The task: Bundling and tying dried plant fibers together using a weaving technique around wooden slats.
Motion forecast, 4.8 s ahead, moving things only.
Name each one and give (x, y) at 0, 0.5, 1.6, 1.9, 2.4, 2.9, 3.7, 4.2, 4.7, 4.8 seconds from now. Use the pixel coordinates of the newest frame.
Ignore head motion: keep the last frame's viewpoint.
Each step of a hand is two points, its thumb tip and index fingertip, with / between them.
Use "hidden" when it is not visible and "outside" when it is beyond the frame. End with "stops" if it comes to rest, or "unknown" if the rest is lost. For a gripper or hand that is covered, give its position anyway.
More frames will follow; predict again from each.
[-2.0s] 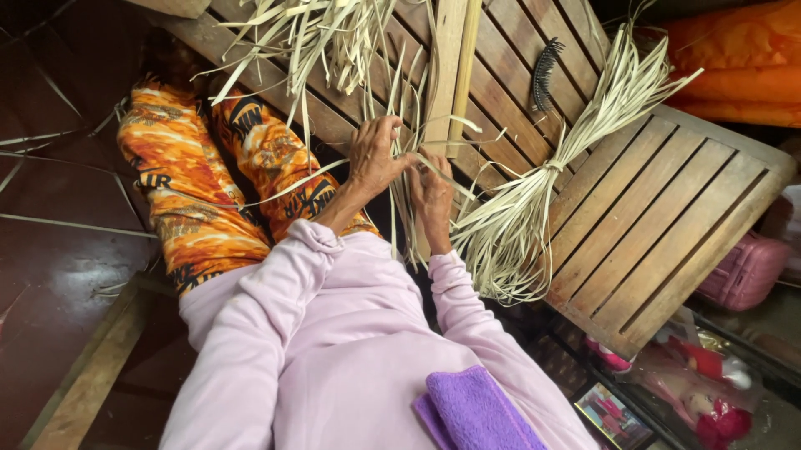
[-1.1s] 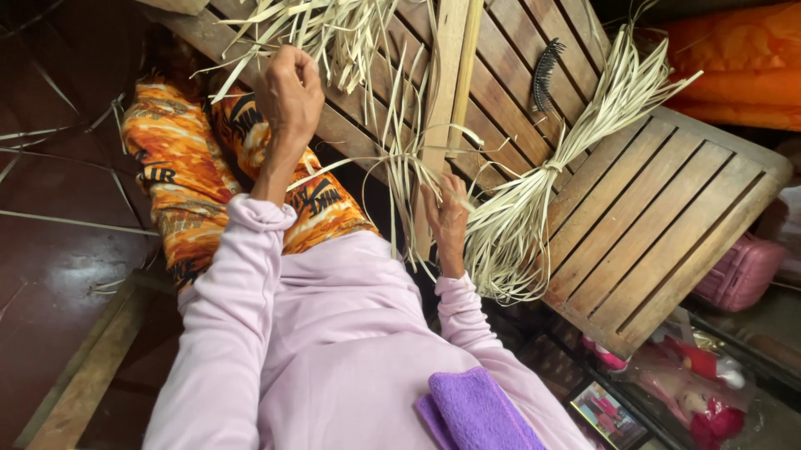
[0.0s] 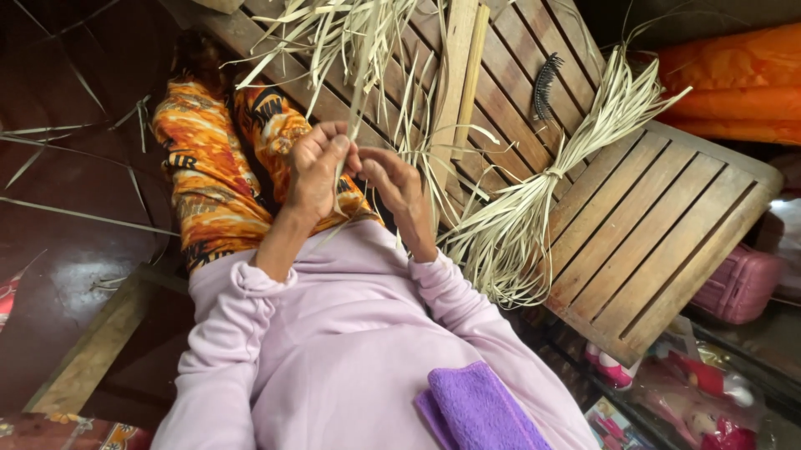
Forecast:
long dried fiber strip: (355, 106) (367, 148) (321, 203) (331, 213) (354, 198) (366, 212) (392, 207) (386, 207) (405, 175) (407, 170)
left hand: (348, 135)/(348, 129) (353, 179)/(353, 174) (278, 193)/(275, 182) (364, 184)/(361, 169) (361, 198)/(362, 200) (375, 218)/(374, 224) (360, 193)/(376, 183) (369, 205)/(376, 183) (409, 176)/(406, 174) (406, 168)/(403, 167)
right hand: (363, 160)/(353, 148) (359, 147)/(357, 153) (359, 148)/(359, 151) (354, 172)/(354, 175) (370, 194)/(366, 189) (386, 216)/(373, 213) (453, 213)/(437, 199) (471, 204)/(460, 199) (531, 222)/(514, 216) (536, 228)/(520, 223)

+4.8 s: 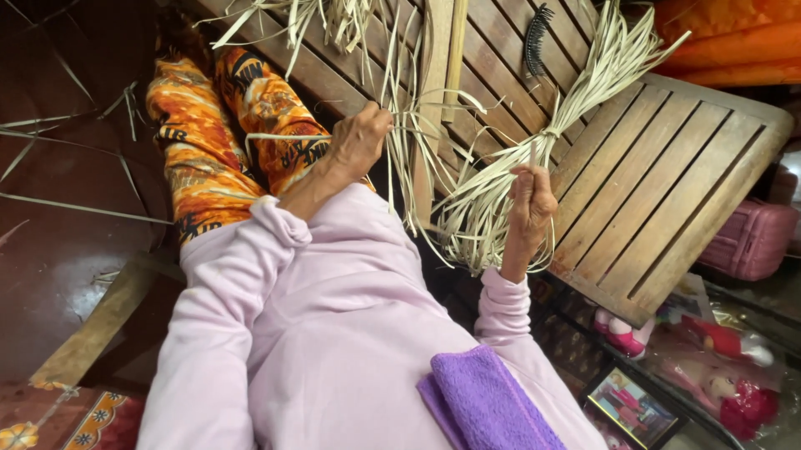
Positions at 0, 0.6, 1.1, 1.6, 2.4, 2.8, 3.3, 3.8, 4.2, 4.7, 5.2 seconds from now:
long dried fiber strip: (390, 125) (399, 117) (399, 110) (398, 112) (402, 112) (409, 131) (410, 128) (411, 134) (407, 135) (411, 141) (406, 136)
left hand: (391, 127)/(388, 127) (384, 113)/(384, 115) (387, 104)/(383, 115) (385, 103)/(384, 112) (394, 113)/(387, 113) (411, 139)/(413, 129) (407, 131)/(403, 130) (410, 141)/(411, 134) (405, 139)/(401, 139) (409, 146)/(411, 138) (406, 140)/(401, 141)
right hand: (526, 171)/(509, 170) (442, 160)/(437, 163) (435, 134)/(436, 136) (432, 126)/(429, 127) (422, 131)/(422, 134) (410, 139)/(410, 137) (408, 142)/(407, 141) (407, 144)/(407, 145) (404, 144)/(402, 143) (405, 146)/(404, 145) (402, 145)/(403, 150)

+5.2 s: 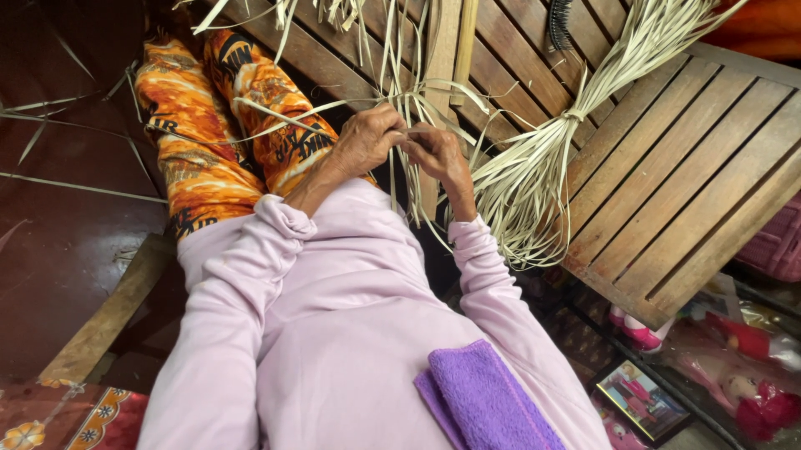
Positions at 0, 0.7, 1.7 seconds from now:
long dried fiber strip: (407, 131) (406, 118) (429, 146)
left hand: (408, 134)/(402, 136) (409, 124)/(407, 128) (414, 154)/(418, 153)
right hand: (401, 142)/(403, 148) (413, 148)/(415, 144) (455, 162)/(454, 162)

